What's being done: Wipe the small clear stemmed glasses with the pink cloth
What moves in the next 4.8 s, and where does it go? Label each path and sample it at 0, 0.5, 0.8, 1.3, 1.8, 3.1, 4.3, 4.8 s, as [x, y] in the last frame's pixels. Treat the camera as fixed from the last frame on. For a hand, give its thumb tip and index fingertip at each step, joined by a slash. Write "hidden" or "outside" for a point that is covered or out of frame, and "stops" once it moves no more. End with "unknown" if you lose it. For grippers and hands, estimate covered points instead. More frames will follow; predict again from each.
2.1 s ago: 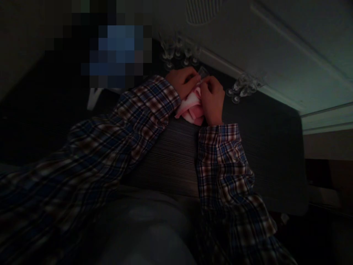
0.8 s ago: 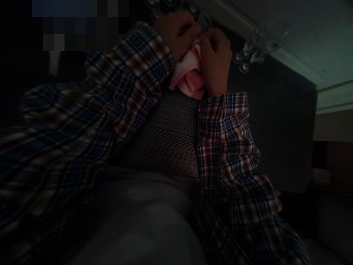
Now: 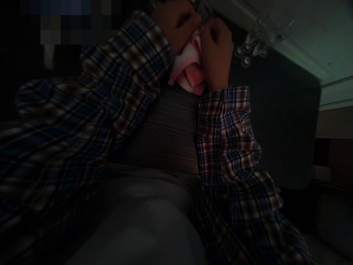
pink and white cloth: [188, 66] [188, 69] [189, 69] [188, 70] [191, 57] [187, 61] [189, 56] [187, 60]
small clear stemmed glass: [203, 14] [202, 17] [202, 17] [201, 18] [198, 12] [196, 9] [197, 4] [199, 14]
left hand: [199, 18]/[197, 26] [200, 19]/[198, 30] [199, 19]/[198, 30] [197, 15]/[198, 30] [199, 14]/[197, 23] [199, 19]/[196, 25] [199, 17]/[197, 17] [203, 27]/[206, 11]
right hand: [206, 27]/[202, 37] [205, 27]/[200, 38] [206, 24]/[200, 39] [207, 28]/[201, 34] [223, 12]/[213, 16] [213, 16]/[203, 25] [221, 10]/[208, 17] [215, 12]/[205, 20]

